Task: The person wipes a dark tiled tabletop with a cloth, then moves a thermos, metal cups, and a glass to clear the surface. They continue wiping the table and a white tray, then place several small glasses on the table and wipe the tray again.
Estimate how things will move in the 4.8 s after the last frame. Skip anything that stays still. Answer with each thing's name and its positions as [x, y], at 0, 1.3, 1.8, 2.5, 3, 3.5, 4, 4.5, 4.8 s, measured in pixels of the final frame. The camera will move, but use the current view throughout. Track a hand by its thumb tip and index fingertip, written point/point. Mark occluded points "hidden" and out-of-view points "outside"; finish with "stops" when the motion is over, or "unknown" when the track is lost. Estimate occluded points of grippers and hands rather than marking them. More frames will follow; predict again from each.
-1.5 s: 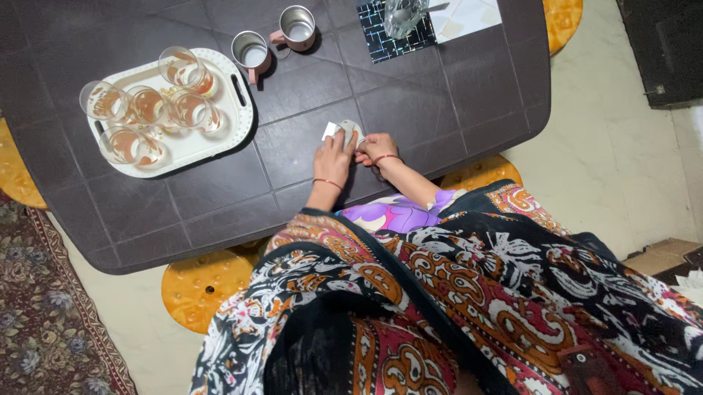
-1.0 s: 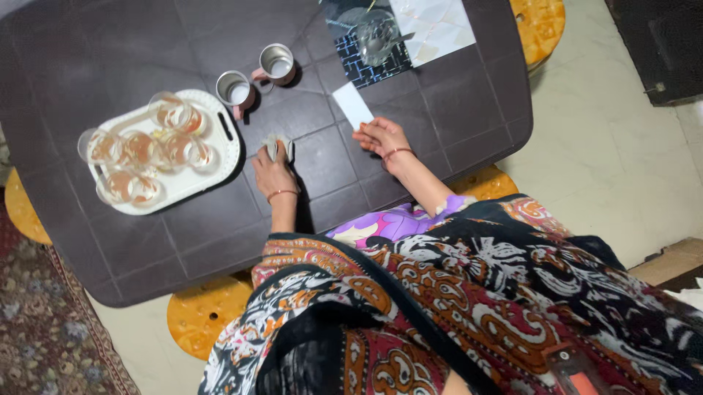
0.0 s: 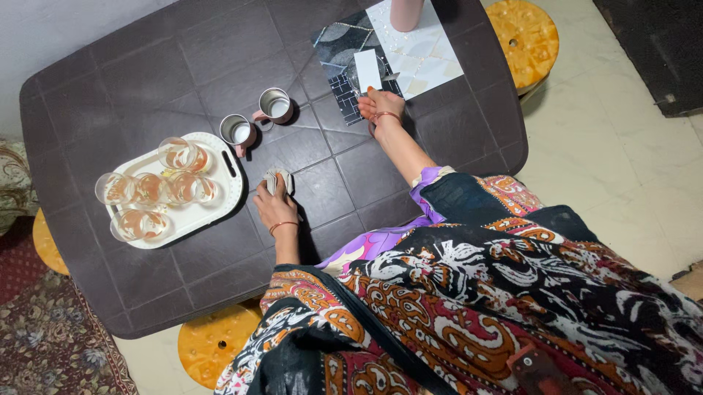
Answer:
grey-white cloth: [279, 181] [275, 180] [295, 186] [322, 226] [316, 220] [317, 219] [326, 172] [301, 206] [328, 182]
pink steel mug: [276, 106] [303, 133] [325, 188] [341, 203] [343, 200] [339, 195] [345, 181] [324, 186] [371, 172]
left hand: [285, 196]/[281, 174] [288, 193]/[272, 171] [289, 188]/[288, 172] [334, 223]/[323, 217] [341, 234]/[334, 215] [322, 191]/[328, 189] [327, 187]/[320, 173] [313, 171]/[325, 182] [318, 168]/[317, 178]
right hand: [370, 88]/[370, 93] [305, 121]/[300, 120] [327, 173]/[320, 172] [332, 179]/[329, 194] [318, 180]/[320, 195] [334, 177]/[326, 185] [338, 178]/[329, 175] [347, 202]/[330, 200] [395, 183]/[379, 181]

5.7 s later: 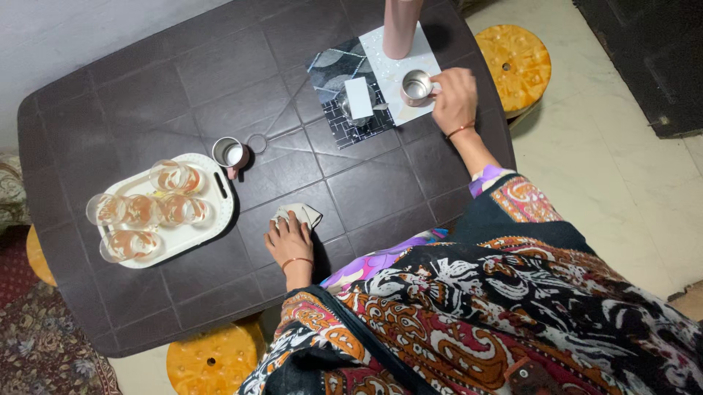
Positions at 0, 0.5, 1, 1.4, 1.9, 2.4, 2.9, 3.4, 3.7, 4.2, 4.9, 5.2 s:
grey-white cloth: [299, 217] [301, 235] [266, 247] [283, 199] [282, 254] [328, 210] [325, 209] [325, 208] [313, 206] [272, 239] [184, 232] [198, 235]
pink steel mug: [230, 154] [230, 154] [264, 168] [296, 191] [280, 220] [323, 45] [334, 59] [332, 65] stops
small glass with orange print: [185, 210] [185, 210] [185, 210] [185, 210] [185, 210] [185, 210] [185, 210] [185, 210] [185, 210] [185, 210] [213, 220] [227, 225]
left hand: [304, 224]/[290, 212] [308, 252]/[295, 229] [274, 262]/[257, 240] [301, 227]/[272, 193] [291, 241]/[301, 216] [334, 234]/[318, 204] [332, 236]/[318, 205] [333, 228]/[317, 203] [330, 225]/[316, 203] [275, 259]/[264, 236] [207, 255]/[169, 232] [224, 253]/[188, 210]
right hand: [440, 93]/[431, 80] [254, 179]/[233, 150] [266, 168]/[269, 165] [298, 195]/[292, 191] [301, 214]/[292, 219] [327, 56]/[322, 53] [347, 69]/[336, 68] [336, 74]/[332, 68] [333, 218]/[329, 206] [242, 228]/[226, 223] [223, 216]/[214, 214] [228, 227]/[222, 227]

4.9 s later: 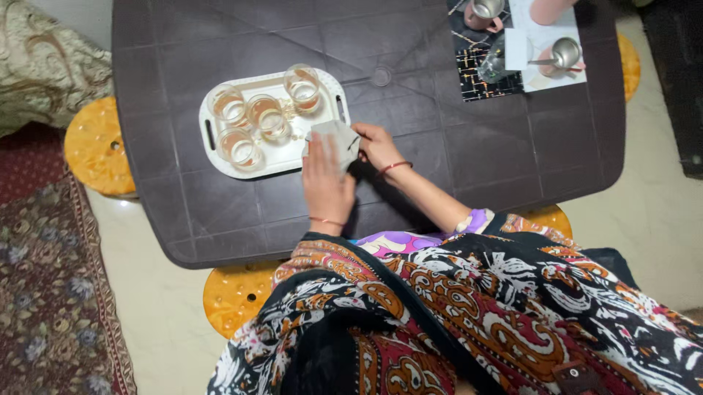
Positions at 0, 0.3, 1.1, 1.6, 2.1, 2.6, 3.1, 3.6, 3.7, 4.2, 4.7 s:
grey-white cloth: [334, 145] [349, 150] [349, 156] [351, 168] [348, 168] [313, 172] [293, 171] [332, 164] [336, 155] [341, 169] [341, 187]
small glass with orange print: [345, 145] [362, 151] [360, 164] [362, 164] [382, 119] [429, 98] stops
small glass with orange print: [303, 89] [303, 89] [303, 89] [303, 89] [303, 89] [303, 89] [321, 117] [350, 153] [350, 154] [356, 169] [352, 168]
left hand: [344, 176]/[326, 139] [373, 176]/[343, 123] [366, 191]/[342, 137] [372, 186]/[346, 144] [324, 154]/[348, 153] [291, 160]/[306, 152] [312, 176]/[283, 158] [364, 172]/[341, 128] [360, 174]/[336, 132] [363, 192]/[337, 147] [354, 187]/[347, 166]
right hand: [353, 142]/[342, 138] [379, 149]/[370, 149] [371, 158]/[365, 164] [372, 153]/[368, 159] [395, 134]/[389, 131] [401, 103]/[403, 92] [328, 104]/[327, 106] [384, 115]/[368, 150] [376, 122]/[361, 152] [361, 141]/[358, 169] [363, 153]/[359, 167]

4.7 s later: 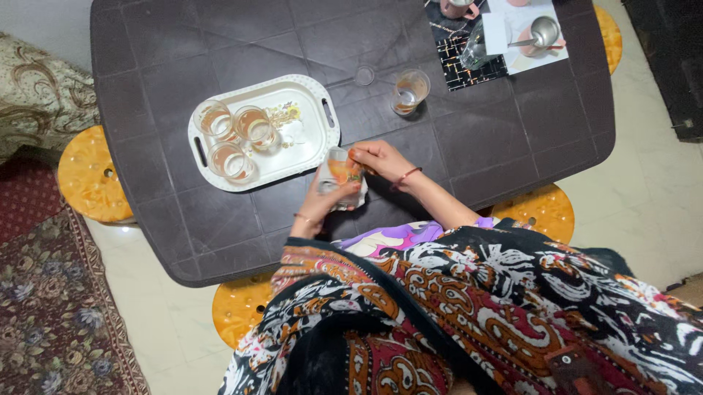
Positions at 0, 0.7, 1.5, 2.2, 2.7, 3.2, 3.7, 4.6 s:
grey-white cloth: [335, 189] [320, 186] [279, 200] [319, 169] [324, 183] [344, 215] [371, 218] [381, 221]
small glass with orange print: [344, 169] [382, 128] stops
small glass with orange print: [256, 128] [256, 128] [281, 135] [311, 160] [334, 178] [354, 190] [377, 195] [412, 209]
left hand: [348, 188]/[339, 167] [304, 171]/[317, 171] [288, 191]/[263, 187] [328, 192]/[297, 150] [349, 200]/[310, 163] [378, 215]/[344, 179] [406, 221]/[368, 182] [414, 234]/[395, 195]
right hand: [353, 152]/[351, 167] [381, 145]/[382, 141] [290, 131]/[291, 133] [322, 148]/[324, 168] [329, 168]/[329, 179] [364, 170]/[366, 187] [390, 184]/[388, 195] [423, 227]/[422, 224]

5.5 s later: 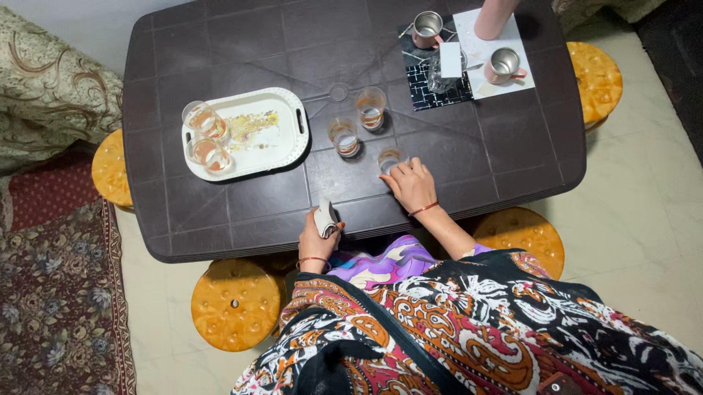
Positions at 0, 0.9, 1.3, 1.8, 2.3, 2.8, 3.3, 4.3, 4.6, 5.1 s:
grey-white cloth: [325, 218] [260, 195] [237, 208] [223, 191] [247, 167] [272, 172] [292, 179] [291, 189] [304, 202] [246, 199]
small glass with orange print: [212, 156] [212, 156] [212, 156] [231, 142] [259, 156] [288, 171] [303, 180] [301, 172] [291, 165] [308, 164]
left hand: [343, 224]/[318, 208] [276, 201]/[254, 188] [253, 213]/[232, 201] [241, 198]/[211, 180] [264, 187]/[232, 144] [296, 193]/[267, 146] [315, 198]/[286, 157] [310, 192]/[305, 172] [289, 179]/[307, 182] [241, 184]/[254, 189]
right hand: [381, 177]/[393, 177] [293, 166]/[290, 153] [240, 158]/[213, 146] [236, 145]/[235, 140] [252, 154]/[253, 164] [291, 157]/[291, 169] [304, 162]/[304, 177] [318, 167]/[319, 180] [301, 183]/[306, 181] [310, 181]/[317, 170]

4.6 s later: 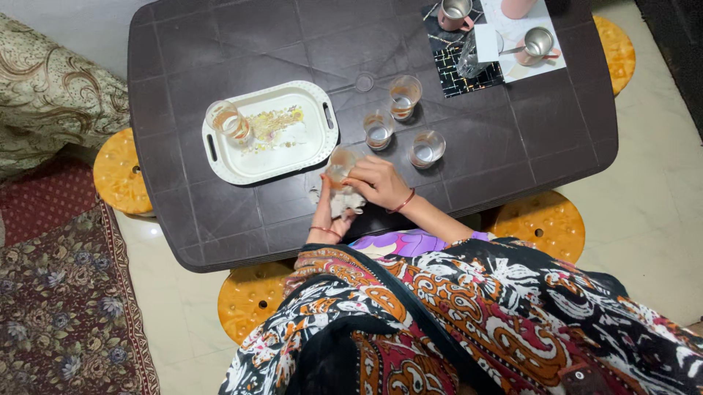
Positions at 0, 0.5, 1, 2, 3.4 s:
grey-white cloth: [343, 200] [281, 200] [248, 200] [266, 157] [285, 202]
small glass with orange print: [343, 166] [358, 163] [348, 162] stops
small glass with orange print: [230, 122] [230, 122] [230, 122] [284, 156] [343, 84]
left hand: [327, 177]/[343, 178] [276, 186]/[286, 189] [246, 188]/[251, 188] [294, 180]/[260, 138] [272, 209]/[252, 178]
right hand: [350, 183]/[353, 180] [355, 180]/[360, 167] [246, 145]/[218, 120] [282, 139]/[285, 156] [340, 110]/[346, 101]

